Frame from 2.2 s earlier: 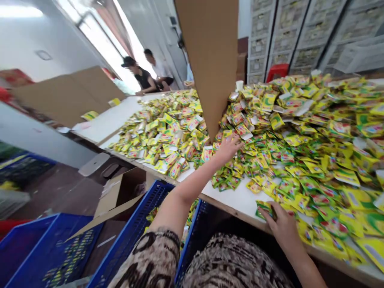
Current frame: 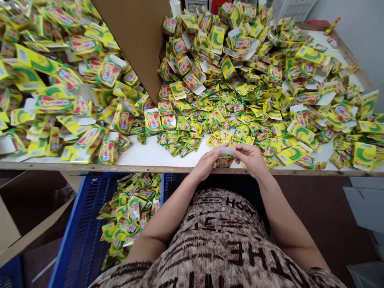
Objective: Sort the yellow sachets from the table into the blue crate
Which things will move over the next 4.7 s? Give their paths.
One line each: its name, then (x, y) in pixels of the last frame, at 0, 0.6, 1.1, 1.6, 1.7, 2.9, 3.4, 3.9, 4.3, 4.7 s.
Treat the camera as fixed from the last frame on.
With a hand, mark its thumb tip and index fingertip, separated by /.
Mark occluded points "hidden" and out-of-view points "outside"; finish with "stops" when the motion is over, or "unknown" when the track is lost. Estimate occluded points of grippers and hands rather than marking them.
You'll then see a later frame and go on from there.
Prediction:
small yellow carton: (226, 157) (225, 156) (229, 158) (227, 159) (227, 157) (176, 197) hidden hidden hidden hidden
small yellow carton: (290, 154) (290, 154) (290, 154) (290, 154) (290, 154) (290, 154) (290, 154) (290, 154) (247, 153) (226, 153)
bunch of yellow-green sachets: hidden hidden hidden hidden hidden (257, 125) (246, 141) (324, 148) (270, 141) (242, 143)
left hand: (222, 150)/(231, 149) (225, 149)/(224, 143) (227, 155)/(228, 150) (224, 159)/(227, 151) (224, 159)/(224, 147) (182, 188)/(185, 181) unknown
right hand: (233, 151)/(231, 148) (228, 149)/(227, 147) (229, 152)/(229, 151) (231, 155)/(228, 154) (232, 154)/(229, 153) (252, 128)/(251, 125) (241, 144)/(247, 140) (311, 145)/(318, 146) (271, 145)/(275, 141) (245, 147)/(242, 140)

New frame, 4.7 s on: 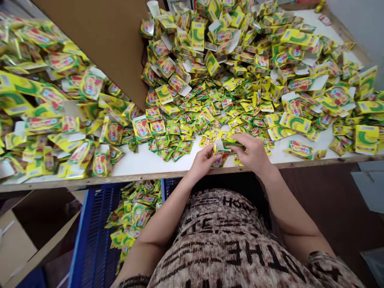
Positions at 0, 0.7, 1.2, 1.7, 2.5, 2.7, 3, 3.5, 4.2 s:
bunch of yellow-green sachets: (230, 142) (219, 150) (218, 154) hidden hidden hidden hidden hidden hidden
left hand: (223, 155)/(223, 149) (221, 158)/(221, 151) (220, 160)/(222, 154) (219, 158)/(220, 151) (215, 148)/(216, 146) (217, 153)/(217, 149) (216, 152)/(217, 150) (220, 158)/(219, 152) (217, 148)/(215, 144)
right hand: (234, 146)/(230, 139) (227, 152)/(222, 152) (219, 159)/(216, 159) (221, 150)/(218, 154) (223, 146)/(222, 141) (218, 159)/(220, 158) (226, 150)/(225, 144) (225, 155)/(223, 153) (217, 145)/(218, 145)

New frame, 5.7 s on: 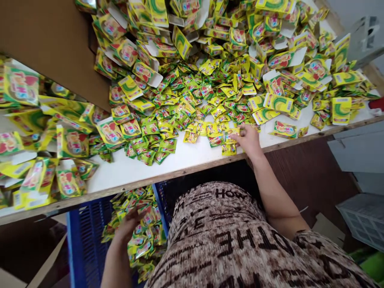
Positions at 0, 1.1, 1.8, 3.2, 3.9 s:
small yellow carton: (264, 115) (277, 118) (218, 150) stops
bunch of yellow-green sachets: (234, 134) (284, 119) (221, 137) hidden hidden
right hand: (230, 133)/(238, 127) (274, 116)/(280, 112) (223, 139)/(219, 137) (216, 151)/(214, 146) (217, 144)/(215, 142)

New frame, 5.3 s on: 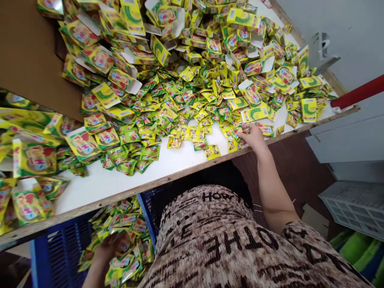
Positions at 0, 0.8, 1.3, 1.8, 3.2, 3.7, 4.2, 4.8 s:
small yellow carton: (265, 130) (265, 130) (204, 138) (189, 153) (193, 153) stops
bunch of yellow-green sachets: (242, 130) (264, 125) (215, 135) (207, 136) hidden hidden hidden hidden
right hand: (236, 134)/(241, 129) (259, 124)/(262, 124) (210, 139)/(213, 137) (202, 139)/(202, 131) (188, 162)/(190, 158) (197, 152)/(197, 150) (190, 150)/(188, 146) (194, 150)/(192, 150)

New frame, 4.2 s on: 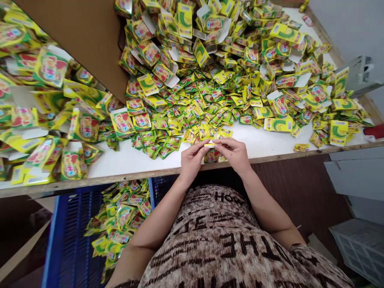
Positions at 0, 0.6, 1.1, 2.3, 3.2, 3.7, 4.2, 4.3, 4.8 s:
small yellow carton: (280, 125) (280, 125) (280, 125) (280, 125) (235, 141) (220, 149) (215, 144) (217, 149) (216, 149)
bunch of yellow-green sachets: hidden hidden hidden (226, 152) (249, 145) (231, 150) (235, 150) (238, 150) (234, 149)
left hand: (209, 148)/(209, 141) (214, 155)/(214, 148) (213, 157)/(217, 150) unknown
right hand: (215, 146)/(213, 142) (217, 147)/(216, 147) (218, 154)/(216, 154) (225, 157)/(220, 151) (244, 146)/(242, 142) (228, 153)/(224, 146) (234, 153)/(235, 151) (238, 152)/(239, 151) (234, 151)/(235, 146)

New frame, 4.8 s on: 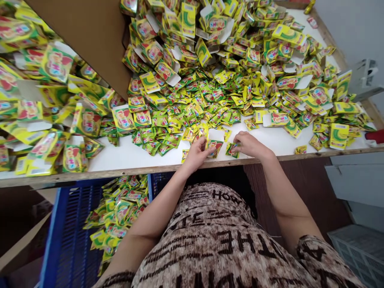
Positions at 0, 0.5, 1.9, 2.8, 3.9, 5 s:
small yellow carton: (214, 147) (213, 151) (204, 152) (203, 151) (212, 148) (213, 153)
bunch of yellow-green sachets: (233, 149) (225, 134) (213, 149) hidden hidden hidden
left hand: (218, 149)/(214, 143) (218, 148)/(218, 148) (219, 157)/(218, 151) (218, 156)/(218, 149) (214, 147)/(214, 143) (215, 159)/(226, 152)
right hand: (232, 151)/(234, 146) (226, 140)/(224, 130) (210, 157)/(209, 153) (210, 154)/(205, 152) (218, 145)/(216, 141) (249, 129)/(246, 120)

